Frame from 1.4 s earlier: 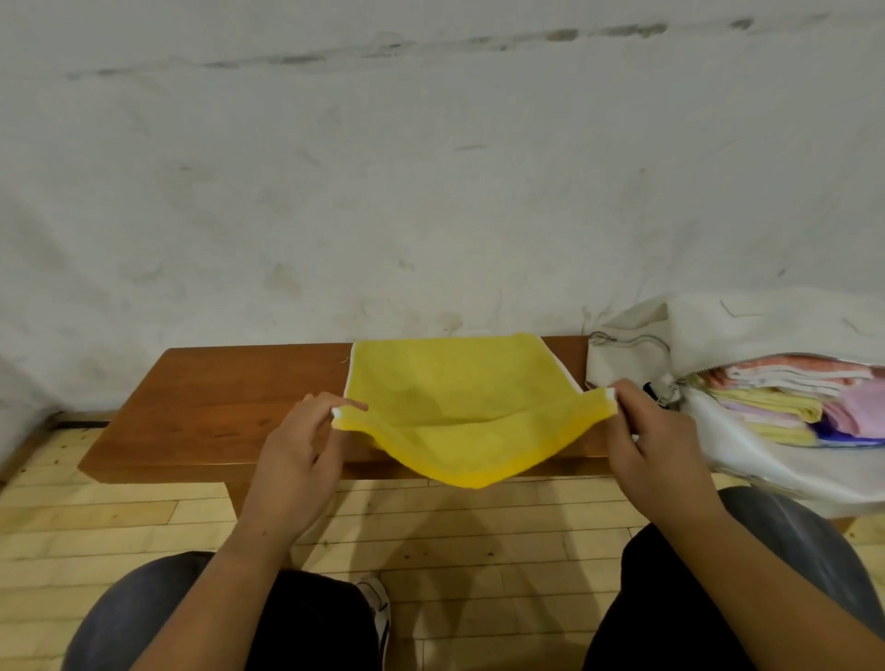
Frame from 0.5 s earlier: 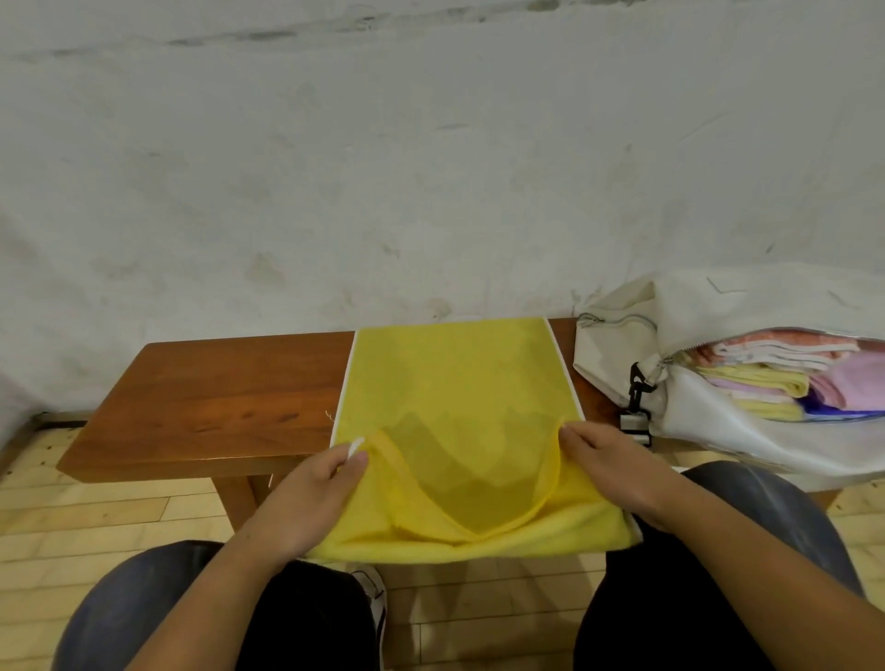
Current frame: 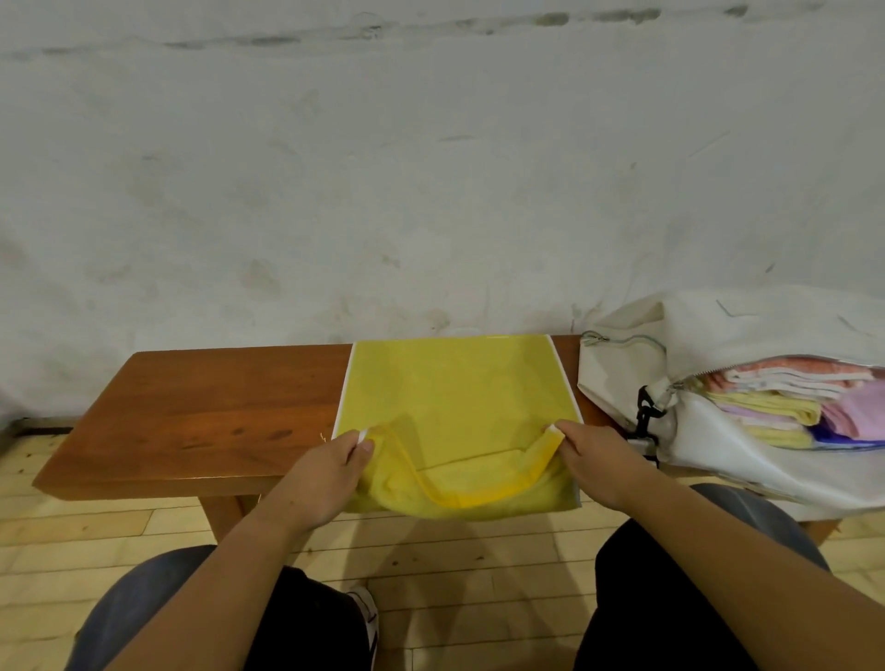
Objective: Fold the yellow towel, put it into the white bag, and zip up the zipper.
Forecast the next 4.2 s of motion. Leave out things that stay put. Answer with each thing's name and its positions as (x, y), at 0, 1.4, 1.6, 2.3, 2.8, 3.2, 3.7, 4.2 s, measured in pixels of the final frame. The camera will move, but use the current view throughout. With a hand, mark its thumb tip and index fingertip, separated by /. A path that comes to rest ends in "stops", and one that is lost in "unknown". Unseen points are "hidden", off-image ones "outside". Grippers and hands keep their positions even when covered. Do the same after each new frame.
yellow towel: (459, 426) (460, 439) (463, 430) (468, 409) (467, 401) (460, 407) stops
left hand: (371, 438)/(358, 470) (360, 446)/(344, 477) (356, 411)/(344, 446) (386, 362)/(365, 382) (367, 361)/(353, 376) (362, 361)/(365, 361) (359, 343)/(355, 346) (365, 352)/(360, 350)
right hand: (554, 433)/(554, 455) (559, 436)/(571, 469) (588, 392)/(588, 426) (547, 356)/(543, 366) (547, 344)/(550, 358) (531, 341)/(525, 346) (534, 333)/(534, 341) (531, 338)/(536, 338)

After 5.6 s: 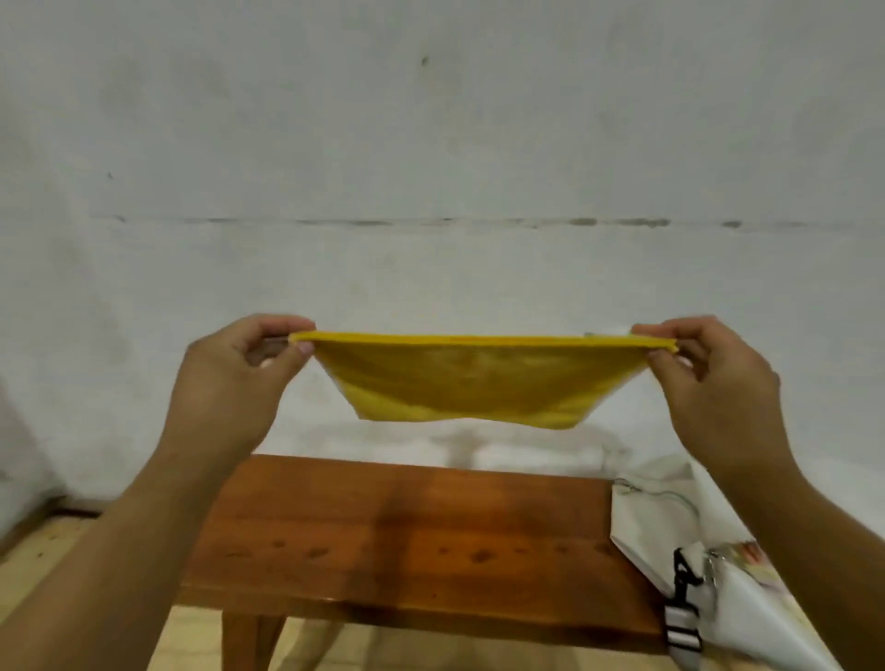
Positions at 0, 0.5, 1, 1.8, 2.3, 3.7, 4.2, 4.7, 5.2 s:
yellow towel: (477, 376) (479, 586) (477, 568) (469, 545) (470, 549) (466, 541) (466, 541) (469, 543) (462, 539)
left hand: (307, 340)/(311, 325) (352, 660)/(364, 656) (348, 561)/(357, 561) (368, 494)/(372, 493) (368, 483)/(361, 489) (451, 529)/(437, 492) (414, 519)/(395, 483) (406, 516)/(411, 508) (421, 548)/(432, 531)
right hand: (653, 345)/(648, 335) outside (615, 573)/(608, 572) (548, 486)/(546, 491) (549, 482)/(556, 501) (459, 528)/(468, 491) (520, 514)/(544, 481) (570, 567)/(601, 586) (552, 538)/(575, 551)

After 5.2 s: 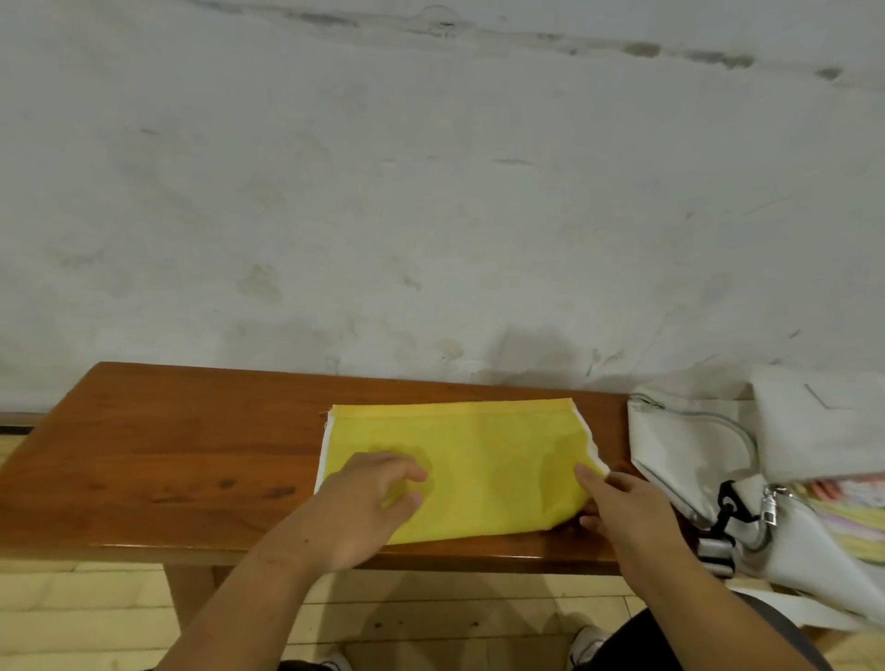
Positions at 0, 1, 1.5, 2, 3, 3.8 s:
yellow towel: (463, 468) (451, 458) (434, 462) (441, 470) (878, 574) outside
left hand: (422, 490)/(431, 465) (394, 437)/(387, 432) (382, 440)/(373, 426) (379, 445)/(368, 423) (812, 507)/(755, 435) outside
right hand: (576, 467)/(594, 476) (403, 518)/(396, 505) (437, 480)/(443, 430) (471, 441)/(482, 453) outside outside

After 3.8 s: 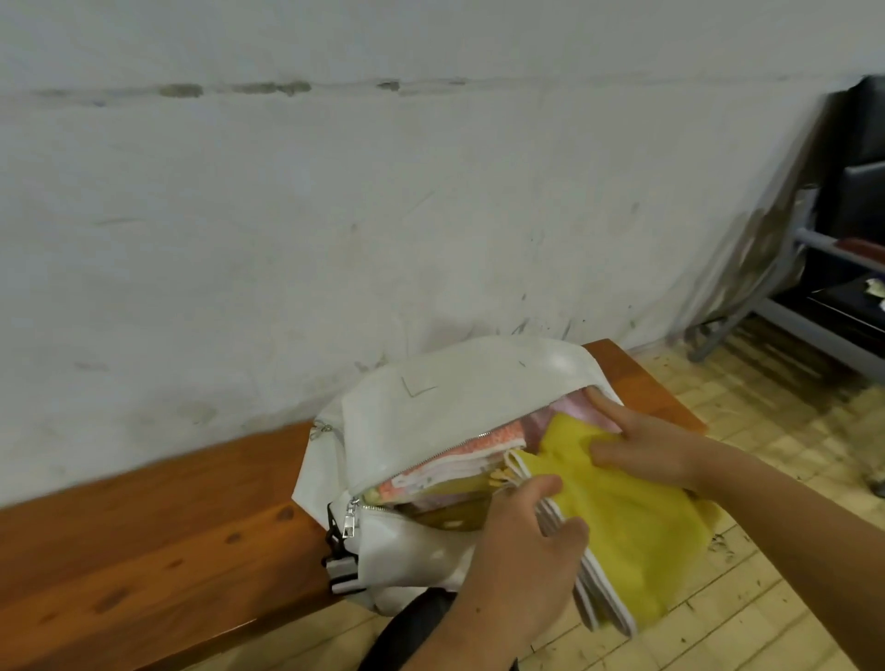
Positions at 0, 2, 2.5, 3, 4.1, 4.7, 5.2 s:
yellow towel: (615, 519) (568, 452) (594, 443) (623, 432) (569, 453) stops
white zippered bag: (456, 450) (456, 450) (456, 450) (456, 450) (479, 461) (486, 458) (490, 457)
left hand: (582, 505)/(569, 463) (533, 430)/(524, 398) unknown
right hand: (589, 448)/(578, 380) (527, 398)/(518, 381) unknown

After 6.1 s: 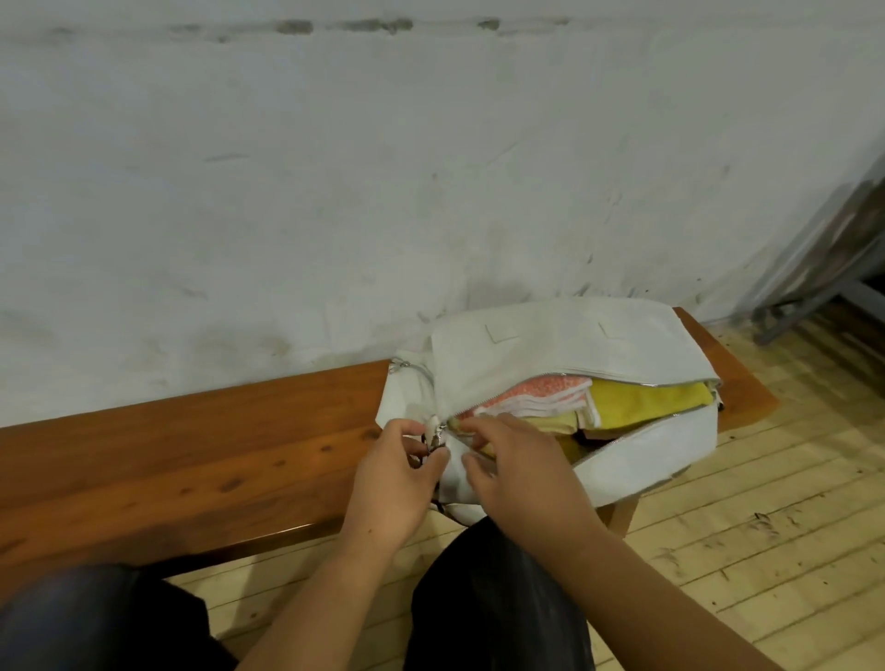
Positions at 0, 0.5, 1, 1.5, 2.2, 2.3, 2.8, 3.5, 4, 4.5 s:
white zippered bag: (560, 401) (560, 404) (562, 402) (564, 399) (553, 403) (555, 400) (551, 398) stops
left hand: (445, 445)/(430, 427) (433, 420)/(436, 432) (435, 426)/(443, 403) (441, 421)/(444, 396) (501, 399)/(495, 364) (530, 407)/(528, 374) (513, 385)/(521, 378) (604, 391)/(602, 379) (582, 379)/(579, 382) (560, 375)/(556, 384)
right hand: (464, 453)/(455, 422) (448, 449)/(437, 435) (430, 402)/(433, 417) (452, 404)/(467, 418) (537, 381)/(552, 404) (534, 378)/(550, 401) (530, 380)/(552, 416) (645, 379)/(666, 415) (746, 383)/(748, 403) (708, 336)/(706, 379)

